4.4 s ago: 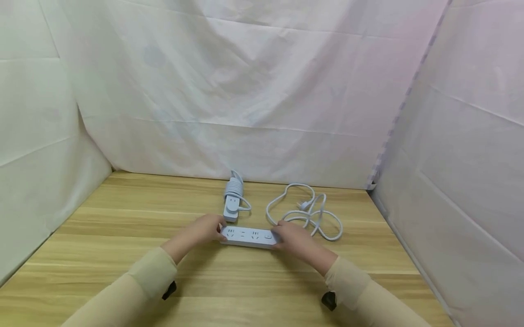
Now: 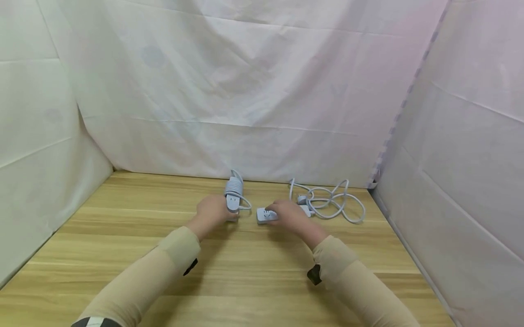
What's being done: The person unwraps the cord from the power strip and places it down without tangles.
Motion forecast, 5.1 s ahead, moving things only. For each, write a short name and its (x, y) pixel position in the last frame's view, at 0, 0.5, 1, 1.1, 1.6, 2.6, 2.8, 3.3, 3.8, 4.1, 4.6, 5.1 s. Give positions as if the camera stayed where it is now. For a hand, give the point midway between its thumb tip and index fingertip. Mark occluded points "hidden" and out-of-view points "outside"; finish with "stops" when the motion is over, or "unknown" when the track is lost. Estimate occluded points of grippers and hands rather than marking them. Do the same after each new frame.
white power strip with loose cord: (273, 215) (285, 213) stops
left hand: (231, 216) (235, 219) (227, 218) (225, 217) (223, 216) (219, 216) (221, 215) (226, 208) (232, 204) (234, 208) stops
right hand: (268, 218) (253, 218) (246, 214) (244, 213) (238, 209) (222, 208) (223, 207) (226, 204) (229, 205) (230, 208) stops

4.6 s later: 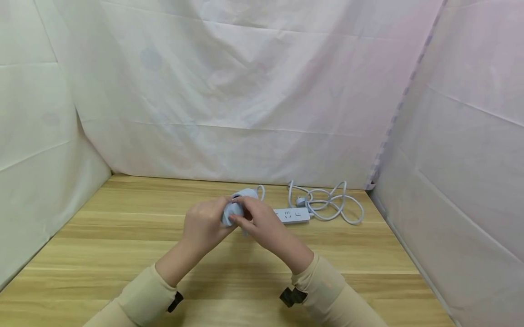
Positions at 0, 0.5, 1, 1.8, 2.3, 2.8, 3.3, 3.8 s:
power strip with cord wrapped around it: (242, 195) (241, 196) (241, 197) (235, 202) (233, 196) (227, 191) (225, 184) (222, 180)
left hand: (236, 212) (237, 212) (237, 213) (224, 214) (220, 208) (212, 203) (208, 198) (205, 193)
right hand: (229, 212) (232, 212) (234, 212) (258, 195) (265, 201) (267, 217) (268, 222) (275, 217)

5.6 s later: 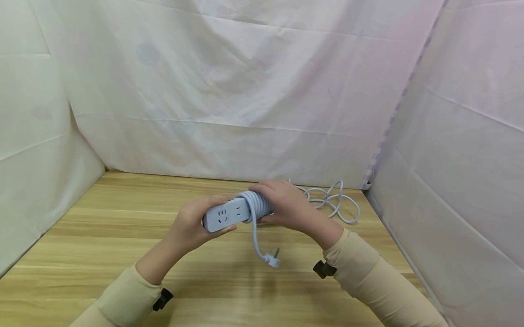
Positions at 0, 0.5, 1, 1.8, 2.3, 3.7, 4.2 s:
power strip with cord wrapped around it: (255, 205) (256, 207) (254, 208) (249, 210) (245, 207) (237, 207) (237, 211)
left hand: (231, 215) (227, 216) (234, 214) (240, 222) (236, 219) (226, 223) (227, 225)
right hand: (253, 208) (256, 209) (256, 210) (251, 213) (252, 213) (253, 223) (256, 214)

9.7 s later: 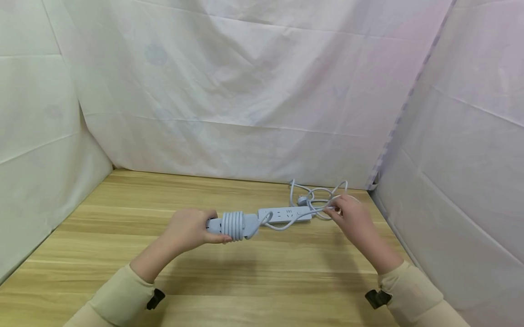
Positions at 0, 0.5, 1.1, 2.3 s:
power strip with cord wrapped around it: (232, 225) (230, 213) (231, 204) hidden
left hand: (220, 238) (219, 227) (223, 216) unknown
right hand: (329, 213) (321, 223) (310, 229) (304, 215)

